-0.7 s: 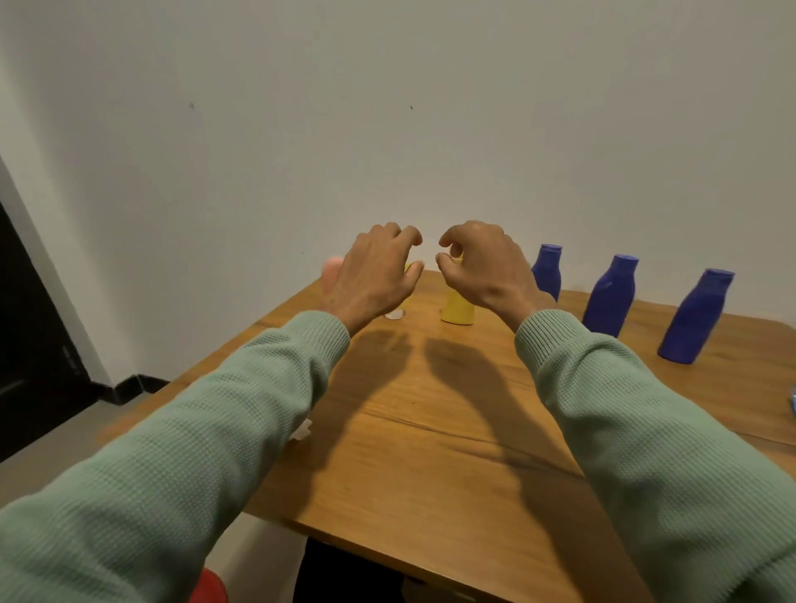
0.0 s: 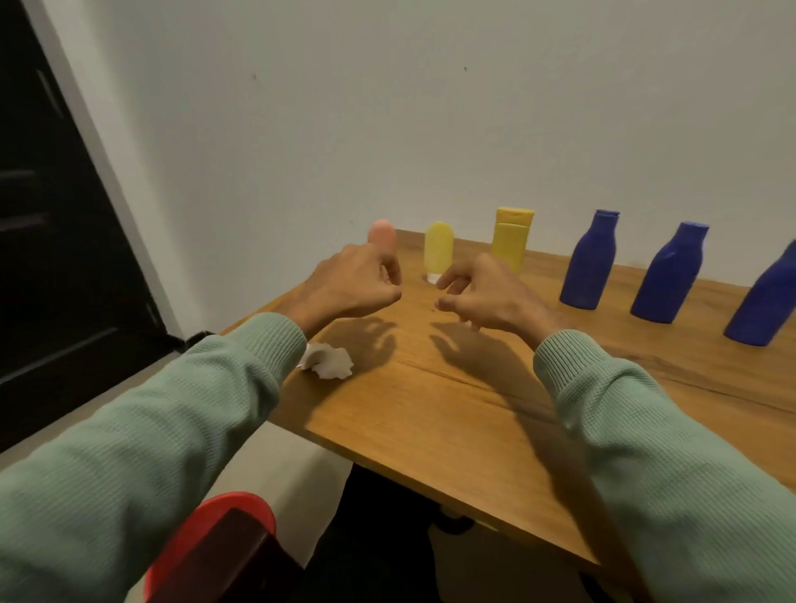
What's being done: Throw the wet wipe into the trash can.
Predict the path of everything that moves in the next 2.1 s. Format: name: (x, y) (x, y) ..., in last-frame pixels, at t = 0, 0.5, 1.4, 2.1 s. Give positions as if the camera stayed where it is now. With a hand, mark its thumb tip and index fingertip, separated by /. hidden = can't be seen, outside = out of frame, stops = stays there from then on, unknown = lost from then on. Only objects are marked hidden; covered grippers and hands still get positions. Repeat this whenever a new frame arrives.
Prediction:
crumpled white wet wipe: (327, 361) (321, 375) (292, 234) (172, 236)
left hand: (395, 287)/(398, 285) (337, 366)/(345, 345) (292, 257)/(290, 248) (174, 276)/(177, 270)
right hand: (436, 300)/(436, 288) (342, 371)/(336, 349) (287, 258)/(294, 253) (199, 267)/(190, 264)

